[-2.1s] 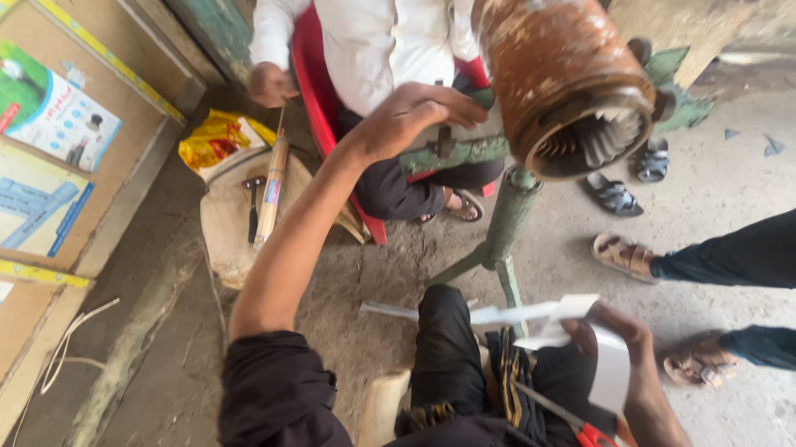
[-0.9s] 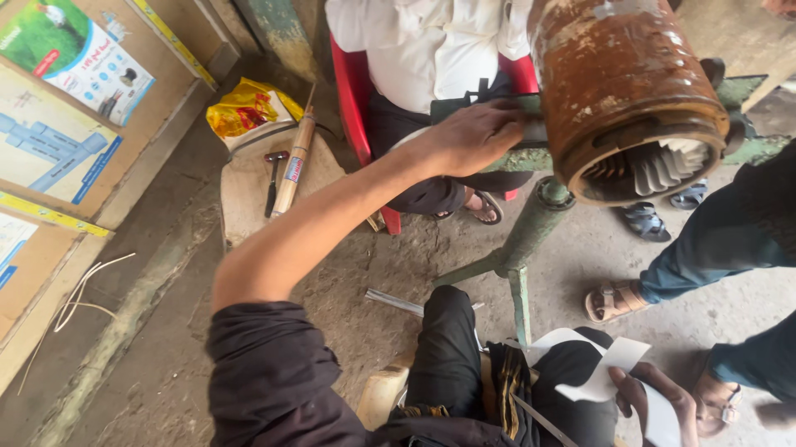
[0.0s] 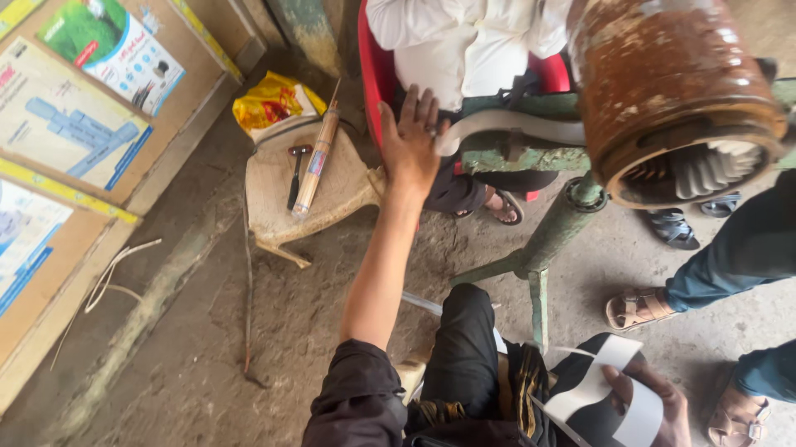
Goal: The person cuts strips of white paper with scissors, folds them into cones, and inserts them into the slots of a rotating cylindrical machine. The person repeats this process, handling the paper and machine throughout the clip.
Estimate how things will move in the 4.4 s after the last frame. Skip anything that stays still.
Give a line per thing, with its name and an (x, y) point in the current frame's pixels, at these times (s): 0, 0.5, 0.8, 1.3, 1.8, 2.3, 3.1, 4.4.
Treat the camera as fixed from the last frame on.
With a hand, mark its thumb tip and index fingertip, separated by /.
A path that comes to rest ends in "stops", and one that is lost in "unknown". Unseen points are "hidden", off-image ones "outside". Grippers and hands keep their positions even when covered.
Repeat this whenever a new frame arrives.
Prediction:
long white paper strip: (609, 366) (616, 376) (618, 372) (557, 335) (550, 307) (557, 318) (557, 329) (509, 265)
left hand: (378, 113)/(412, 91) (361, 103)/(403, 80) (361, 114)/(388, 94) (560, 308)/(556, 304) (552, 305)/(547, 295) (556, 311)/(548, 310) (554, 321)/(551, 316) (468, 206)/(463, 227)
right hand: (612, 374)/(612, 368) (613, 385)/(612, 381) (622, 380)/(617, 369) (570, 336)/(565, 323) (561, 322)/(550, 314) (567, 319)/(567, 314) (570, 328)/(564, 332) (559, 326)/(546, 310)

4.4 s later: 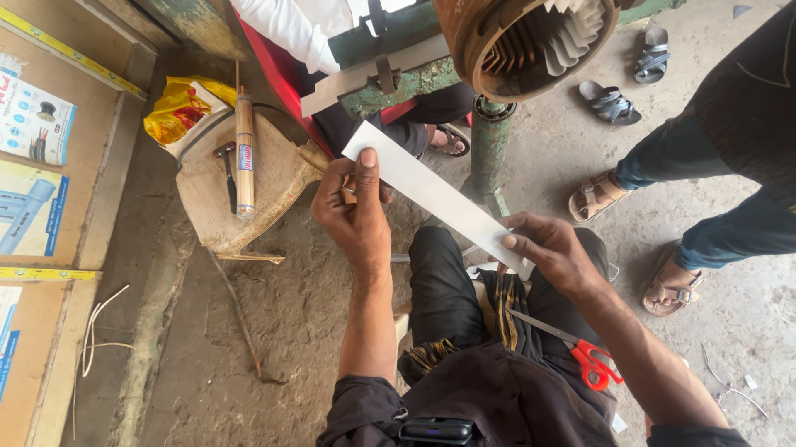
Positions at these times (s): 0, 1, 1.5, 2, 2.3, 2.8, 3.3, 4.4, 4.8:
red-handled scissors: (575, 344) (575, 344) (575, 344) (579, 332) (535, 330) (536, 298) (533, 297) (538, 310) (536, 306)
long white paper strip: (438, 199) (491, 237) (501, 226) (504, 226) (508, 226) (530, 259) stops
left hand: (367, 156)/(375, 177) (508, 238)/(507, 213) (494, 216)/(492, 212) (500, 213)/(500, 214) (503, 217)/(503, 218) (526, 252)/(525, 252) (525, 253)/(522, 252) (528, 253)/(526, 248) (524, 261)/(523, 257)
right hand: (506, 240)/(494, 228) (515, 239)/(508, 218) (597, 291)/(599, 279) (583, 369)/(583, 332) (565, 377)/(525, 323) (543, 357)/(528, 304) (540, 353)/(529, 302) (532, 355)/(537, 311) (543, 347)/(530, 305)

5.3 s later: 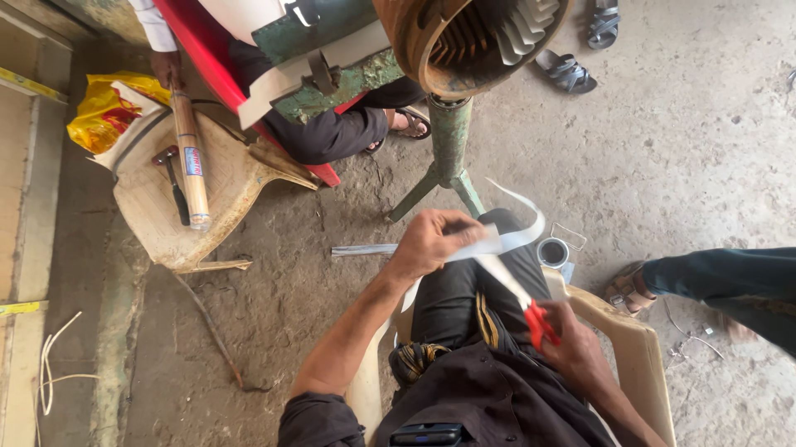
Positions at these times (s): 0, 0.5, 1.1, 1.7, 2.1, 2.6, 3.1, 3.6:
red-handled scissors: (527, 304) (529, 329) stops
long white paper strip: (473, 243) (492, 214) (500, 212) (633, 231) (613, 243) (603, 249) stops
white paper strip: hidden hidden (472, 196) (337, 189) (362, 98) (384, 20) (389, 19) (365, 43)
left hand: (481, 234)/(481, 234) (490, 206)/(491, 200) (459, 198)/(461, 195) (309, 157)/(307, 145) unknown
right hand: (533, 338)/(541, 308) (524, 284)/(529, 248) (533, 188)/(527, 176) (637, 226)/(625, 219) (621, 233)/(607, 228) (610, 237)/(596, 235) (605, 239)/(592, 235) (606, 244)/(594, 240)

